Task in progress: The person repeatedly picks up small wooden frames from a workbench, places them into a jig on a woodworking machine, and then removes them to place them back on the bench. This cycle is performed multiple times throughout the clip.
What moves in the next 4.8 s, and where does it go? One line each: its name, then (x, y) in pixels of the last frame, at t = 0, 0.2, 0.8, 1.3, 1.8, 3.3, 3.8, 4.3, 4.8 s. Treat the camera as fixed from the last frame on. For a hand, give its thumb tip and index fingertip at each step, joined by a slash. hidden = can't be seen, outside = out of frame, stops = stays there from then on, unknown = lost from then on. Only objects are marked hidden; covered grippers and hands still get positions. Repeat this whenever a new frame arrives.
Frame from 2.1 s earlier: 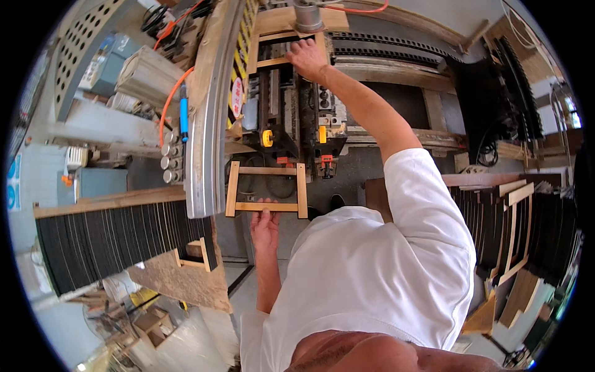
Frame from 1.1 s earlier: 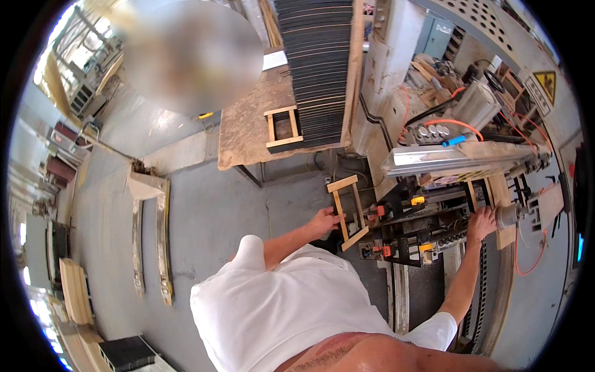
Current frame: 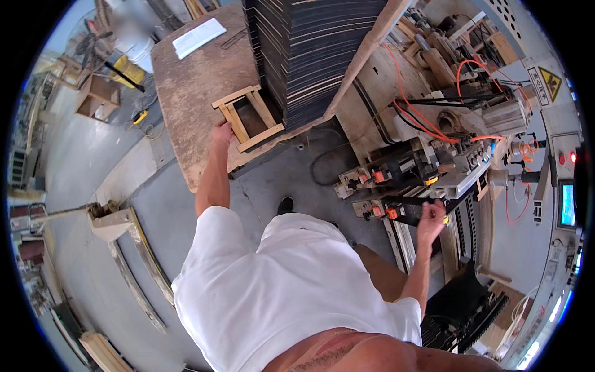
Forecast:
small wooden frame: (482, 183) (482, 183) (482, 183) (482, 183) (482, 183) (455, 200) (448, 219) (432, 214) (429, 214)
small wooden frame: hidden hidden hidden (437, 362) (448, 360) (470, 173) (469, 164) stops
left hand: (230, 121)/(232, 118) (238, 122)/(235, 123) (229, 118)/(228, 115) (300, 171)/(302, 166) (457, 178)/(451, 176) (427, 196)/(429, 190) (409, 215)/(414, 207) (392, 215)/(398, 208) (390, 214)/(395, 206)
right hand: (427, 205)/(430, 206) (398, 222)/(401, 224) (399, 230)/(404, 229) (436, 360)/(436, 365) (434, 367)/(437, 368) (461, 181)/(466, 179) (460, 173)/(463, 169) (462, 175)/(465, 172) (464, 170)/(467, 165)

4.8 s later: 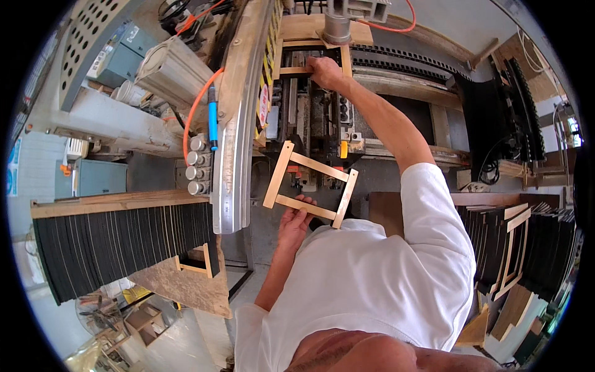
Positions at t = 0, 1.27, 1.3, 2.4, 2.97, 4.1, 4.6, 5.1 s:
small wooden frame: (311, 185) (314, 196) (313, 195) (282, 230) (210, 285) (196, 251) (217, 260) (229, 235)
small wooden frame: (312, 59) (321, 58) (320, 57) (308, 61) (302, 70) (295, 90) hidden hidden
left hand: (304, 209)/(303, 197) (302, 215)/(299, 207) (303, 214)/(300, 207) (284, 240)/(281, 233) (215, 292)/(214, 288) (201, 268)/(200, 268) (232, 239)/(222, 240) (240, 240)/(231, 246)
right hand: (315, 74)/(311, 68) (316, 70)/(310, 65) (318, 69)/(312, 63) (322, 71)/(319, 61) (313, 66)/(317, 58) (353, 213)/(356, 207) (506, 243)/(516, 234) (515, 232)/(522, 226)

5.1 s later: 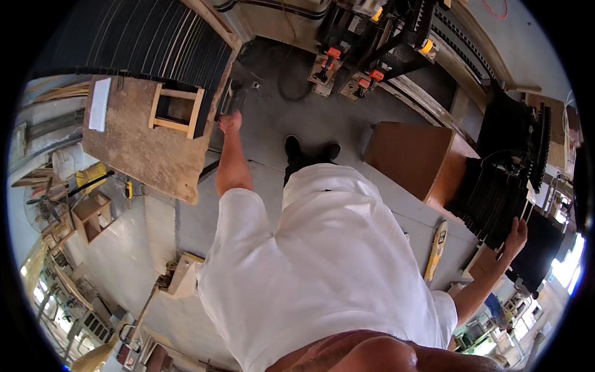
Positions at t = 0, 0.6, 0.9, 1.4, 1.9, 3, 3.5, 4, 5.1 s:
small wooden frame: (228, 98) hidden hidden hidden (266, 128) (181, 147) (168, 112) (165, 108) (179, 103)
left hand: (236, 109)/(221, 115) (209, 117)/(217, 116) (217, 119)/(220, 117) (225, 117)/(223, 116) (274, 158)/(271, 153) (195, 161)/(203, 155) (171, 119)/(175, 121) (201, 116)/(187, 114) (363, 89)/(362, 80)
right hand: (517, 218)/(520, 218) (533, 195)/(537, 192) (478, 141)/(480, 133) (426, 124)/(426, 117) (347, 134)/(347, 124) (218, 151)/(214, 164) (306, 133)/(312, 141) (325, 156)/(329, 164) (507, 237)/(510, 238)

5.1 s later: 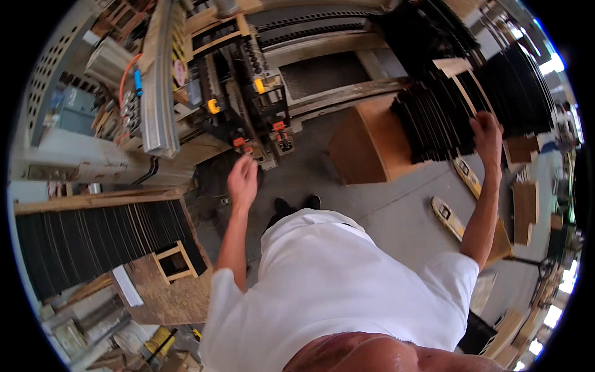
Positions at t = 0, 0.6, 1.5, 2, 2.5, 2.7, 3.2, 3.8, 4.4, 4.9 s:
small wooden frame: (218, 35) (211, 38) (218, 60) (236, 105) (229, 138) (224, 150) (227, 160) (242, 146) (234, 173) (231, 226)
small wooden frame: (470, 98) (367, 36) (218, 55) (213, 47) (211, 38) stops
left hand: (254, 163)/(250, 157) (210, 48)/(213, 52) (228, 82)/(226, 77) (250, 146)/(245, 138) (246, 171)/(242, 164) (240, 180)/(237, 174) (238, 188)/(234, 185) (248, 178)/(246, 176) (248, 188)/(247, 187) (244, 236)/(241, 234)
right hand: (473, 119)/(478, 115) (390, 80)/(387, 69) (239, 69)/(233, 63) (230, 56)/(223, 54) (225, 47)/(220, 45) (227, 47)/(221, 44) (223, 44)/(215, 43) (220, 46)/(215, 44) (226, 41)/(222, 37) (224, 43)/(218, 37)

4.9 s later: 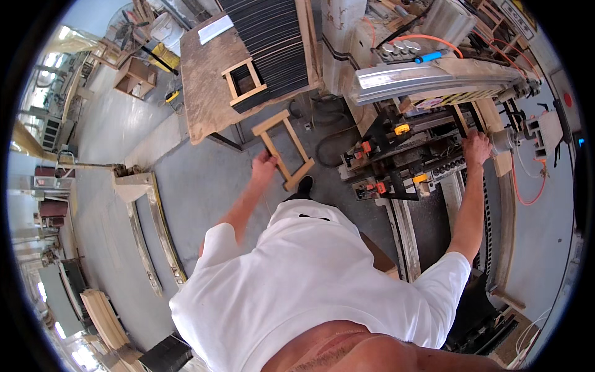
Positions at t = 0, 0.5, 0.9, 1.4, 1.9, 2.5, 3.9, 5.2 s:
small wooden frame: (284, 150) (217, 104) (236, 80) (241, 81) stops
small wooden frame: (471, 126) (465, 118) (471, 134) (471, 134) (471, 134) (471, 134) (440, 145) (377, 158)
small wooden frame: hidden hidden hidden hidden outside (432, 358) (465, 140) (471, 131)
left hand: (274, 157)/(276, 153) (214, 112)/(217, 109) (230, 90)/(231, 91) (240, 91)/(243, 86) (285, 136)/(291, 132) (427, 150)/(427, 150) (420, 148)/(424, 146) (338, 164)/(347, 160)
right hand: (465, 140)/(472, 134) (463, 125)/(468, 128) (371, 174)/(374, 175) (347, 192)/(353, 194) (399, 361)/(403, 368) (395, 359)/(401, 362) (447, 153)/(453, 151) (456, 141)/(460, 138)

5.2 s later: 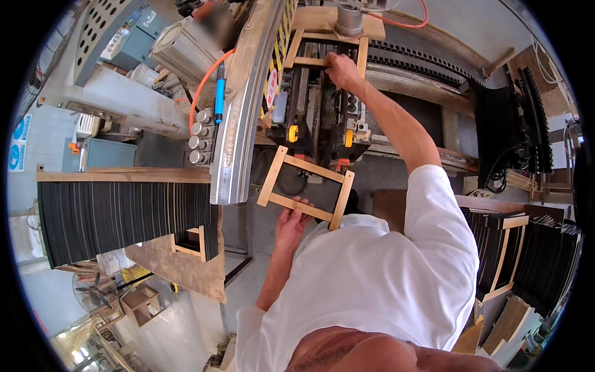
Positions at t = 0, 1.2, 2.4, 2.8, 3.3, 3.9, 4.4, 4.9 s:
small wooden frame: (306, 187) (306, 194) (311, 199) (313, 197) (311, 198) (308, 195) (309, 193) (312, 190)
left hand: (298, 210)/(299, 199) (291, 210)/(293, 203) (304, 211)/(303, 206) (305, 208)/(305, 204) (300, 208)/(301, 205) (299, 206)/(300, 204) (301, 208)/(303, 206) (312, 208)/(312, 207)
right hand: (329, 71)/(328, 65) (326, 62)/(321, 54) (324, 66)/(321, 53) (323, 65)/(320, 51) (324, 68)/(322, 58) (333, 71)/(327, 61) stops

